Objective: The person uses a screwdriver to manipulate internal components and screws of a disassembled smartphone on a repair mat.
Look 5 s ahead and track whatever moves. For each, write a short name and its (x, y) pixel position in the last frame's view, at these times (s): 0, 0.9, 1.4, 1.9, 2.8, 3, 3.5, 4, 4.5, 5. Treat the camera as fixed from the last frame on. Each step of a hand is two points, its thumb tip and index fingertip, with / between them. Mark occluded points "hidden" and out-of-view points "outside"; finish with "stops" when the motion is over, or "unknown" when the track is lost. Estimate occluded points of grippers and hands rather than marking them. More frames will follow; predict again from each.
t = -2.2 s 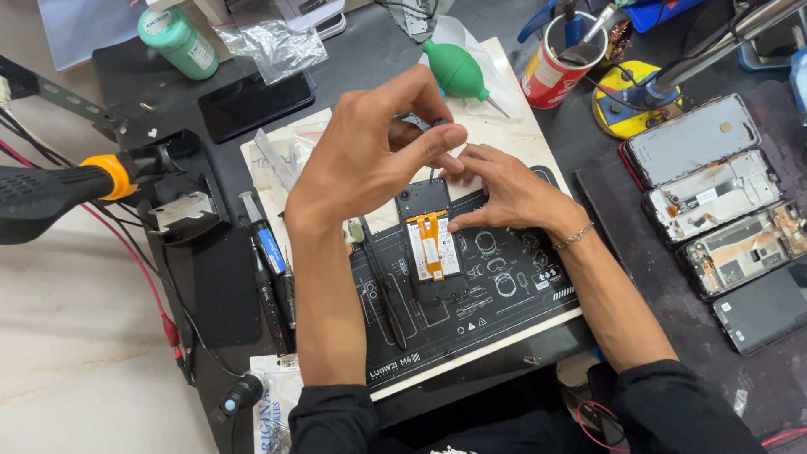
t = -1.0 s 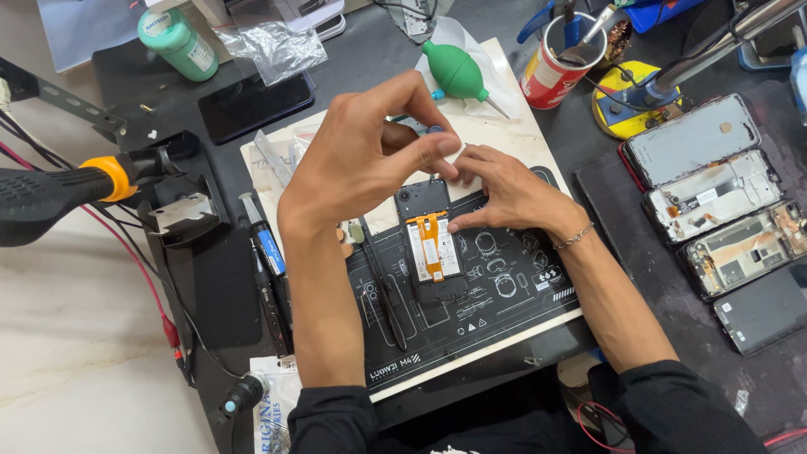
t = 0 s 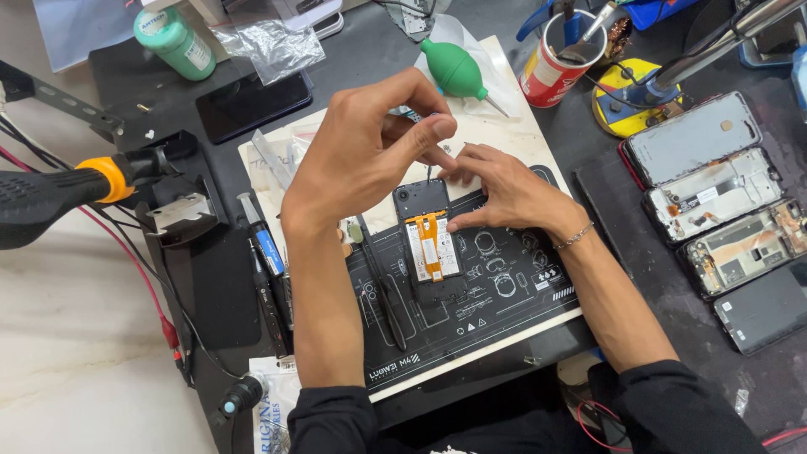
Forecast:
left hand: (451, 122)/(438, 123) (443, 102)/(448, 113) (444, 100)/(438, 105) (456, 113)/(444, 114) (458, 140)/(438, 128) (449, 124)/(457, 128) (452, 133)/(441, 135) (452, 142)/(445, 134) (449, 126)/(448, 120) (446, 131)/(444, 130)

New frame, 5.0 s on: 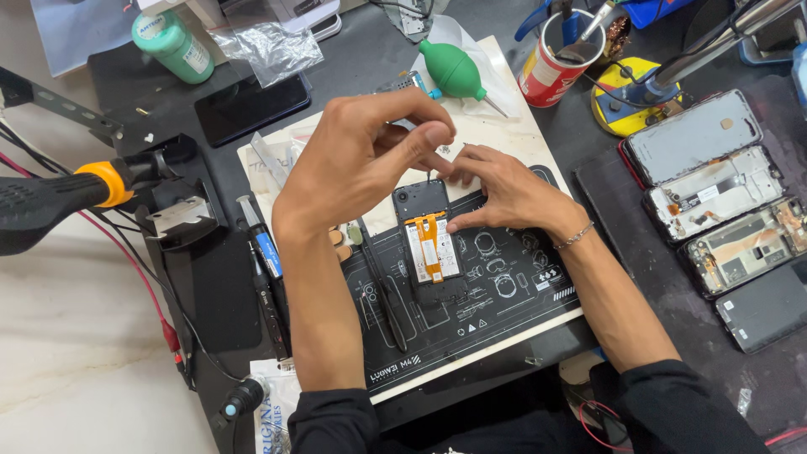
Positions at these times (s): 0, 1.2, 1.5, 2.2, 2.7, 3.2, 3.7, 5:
precision screwdriver: (431, 148) (423, 137) (413, 131) (417, 127) (407, 124) (396, 124) (402, 132) (433, 138)
left hand: (444, 132)/(442, 130) (441, 121)/(426, 116) (422, 103)/(414, 99) (419, 93)/(413, 95) (400, 88)/(403, 91) (388, 88)/(388, 93) (399, 93)/(399, 97) (437, 107)/(440, 113)
right hand: (452, 234)/(447, 177) (453, 234)/(444, 180) (449, 226)/(441, 176) (437, 174)/(439, 165) (435, 171)/(436, 165) (436, 173)/(431, 165) (449, 183)/(443, 176) (452, 218)/(443, 185)

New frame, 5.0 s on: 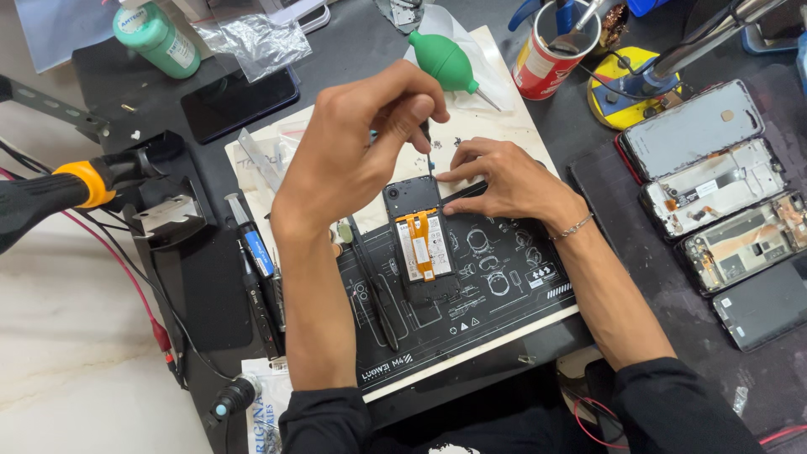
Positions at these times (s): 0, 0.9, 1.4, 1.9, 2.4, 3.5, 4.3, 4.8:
left hand: (430, 100)/(433, 106) (462, 111)/(432, 100) (442, 117)/(448, 112) (449, 118)/(442, 113) (459, 113)/(436, 112) (437, 114)/(451, 121) (453, 122)/(437, 117) (446, 117)/(453, 113)
right hand: (449, 214)/(439, 179) (446, 215)/(439, 181) (445, 214)/(437, 180) (448, 218)/(441, 180) (450, 230)/(460, 192) (451, 230)/(453, 186) (452, 230)/(458, 190) (453, 229)/(460, 191)

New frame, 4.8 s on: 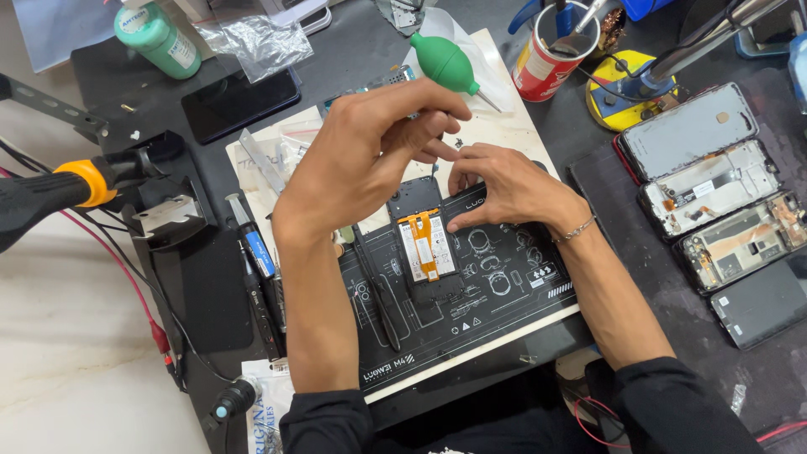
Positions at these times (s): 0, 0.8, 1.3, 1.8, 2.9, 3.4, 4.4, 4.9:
left hand: (447, 120)/(454, 116) (450, 118)/(446, 113) (435, 123)/(441, 125) (436, 107)/(459, 106) (448, 113)/(450, 120) (450, 139)/(424, 131) (451, 138)/(431, 132) (444, 131)/(435, 118)
right hand: (453, 230)/(461, 192) (452, 236)/(455, 188) (454, 237)/(449, 183) (455, 239)/(447, 182) (454, 240)/(463, 192) (449, 242)/(434, 174) (449, 242)/(434, 175) (449, 241)/(427, 164)

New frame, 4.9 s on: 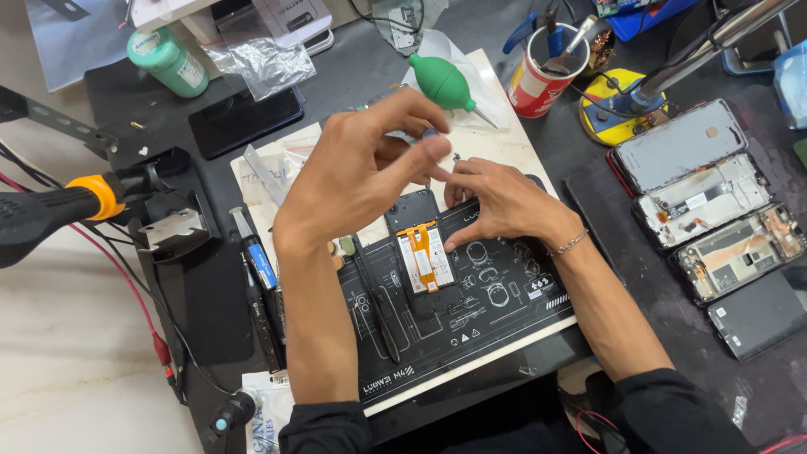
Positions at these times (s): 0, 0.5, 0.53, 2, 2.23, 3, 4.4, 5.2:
precision screwdriver: (429, 153) (431, 159) (431, 158) (413, 146) (405, 142) (400, 144) (377, 134) (378, 132)
left hand: (445, 144)/(436, 132) (444, 137)/(447, 138) (444, 143)/(440, 142) (414, 117)/(416, 118) (396, 107)/(401, 112) (396, 111)/(399, 111) (368, 106)/(374, 111) (366, 104)/(368, 110)
right hand: (450, 250)/(428, 176) (450, 249)/(456, 201) (450, 249)/(456, 201) (451, 240)/(460, 202) (440, 189)/(444, 172) (427, 183)/(430, 176) (452, 194)/(422, 183) (455, 192)/(414, 176)

